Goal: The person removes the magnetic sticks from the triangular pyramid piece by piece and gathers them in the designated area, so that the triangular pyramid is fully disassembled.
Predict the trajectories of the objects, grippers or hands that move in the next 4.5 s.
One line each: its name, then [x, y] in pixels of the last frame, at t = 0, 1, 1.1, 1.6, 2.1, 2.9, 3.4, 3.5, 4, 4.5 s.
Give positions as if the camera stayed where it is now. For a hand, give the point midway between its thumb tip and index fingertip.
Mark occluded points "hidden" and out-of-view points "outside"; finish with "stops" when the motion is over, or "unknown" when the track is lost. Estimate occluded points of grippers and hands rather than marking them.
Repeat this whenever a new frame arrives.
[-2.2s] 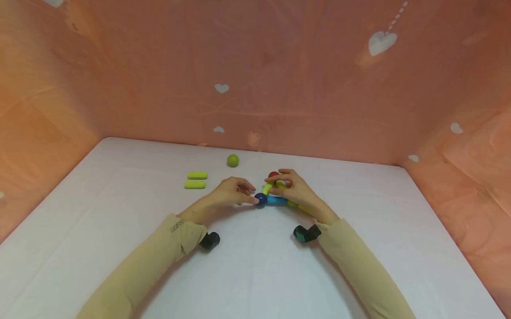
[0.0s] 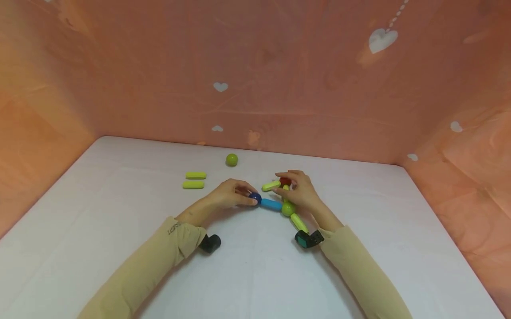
dark blue magnetic ball: [255, 199] [256, 198] [256, 199] [256, 199] [255, 200] [255, 184] [256, 172] [255, 170] stops
green magnetic ball with two lime sticks: [288, 209] [288, 204] [289, 204] [290, 204] [290, 206] [297, 206] stops
left hand: [253, 198] [254, 198] [254, 198] [255, 199] [252, 198] [253, 184] [253, 170] [253, 169] [255, 167] [255, 165]
right hand: [271, 182] [268, 205] [269, 205] [271, 205] [274, 206] [285, 204] stops

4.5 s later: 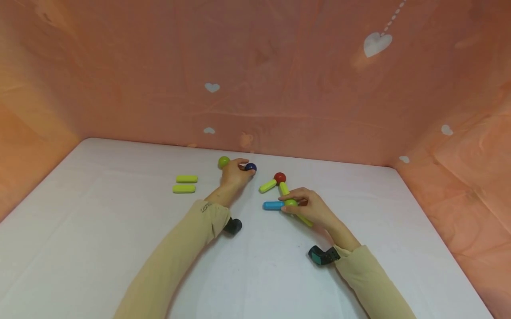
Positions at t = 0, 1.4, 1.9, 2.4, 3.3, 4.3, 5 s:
left hand: [248, 166] [247, 166] [246, 167] [246, 167] [245, 166] [241, 181] [244, 175]

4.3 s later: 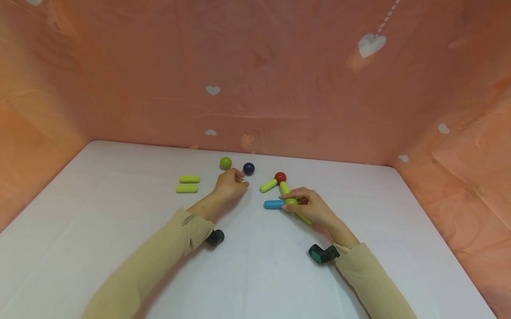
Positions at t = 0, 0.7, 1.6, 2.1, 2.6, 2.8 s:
left hand: [242, 181] [245, 175] [242, 175] [243, 177] [261, 200] [262, 202]

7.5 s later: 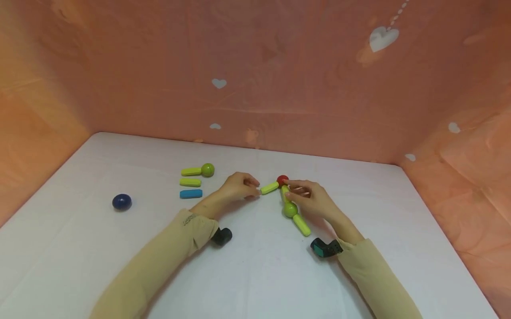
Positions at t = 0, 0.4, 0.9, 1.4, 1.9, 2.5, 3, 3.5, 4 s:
red magnetic ball: [283, 180] [282, 180] [282, 183] [283, 186] [290, 183] [291, 187] [288, 187] [288, 191] [286, 190]
green magnetic ball with two lime sticks: [290, 210] [290, 210] [298, 214] [301, 215] [302, 214] [302, 217] [301, 217] [300, 225] [301, 222]
left hand: [256, 190] [262, 191] [260, 189] [261, 186] [269, 182] [270, 185] [266, 187] [266, 191] [260, 194]
right hand: [283, 190] [280, 179] [278, 185] [279, 187] [286, 183] [286, 188] [287, 189] [279, 192] [279, 192]

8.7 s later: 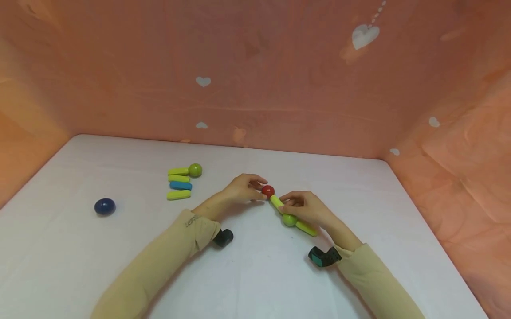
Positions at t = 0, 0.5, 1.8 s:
red magnetic ball: [267, 191] [262, 193] [244, 181]
green magnetic ball with two lime sticks: [290, 219] [292, 212] [299, 202]
left hand: [263, 191] [261, 195] [242, 182]

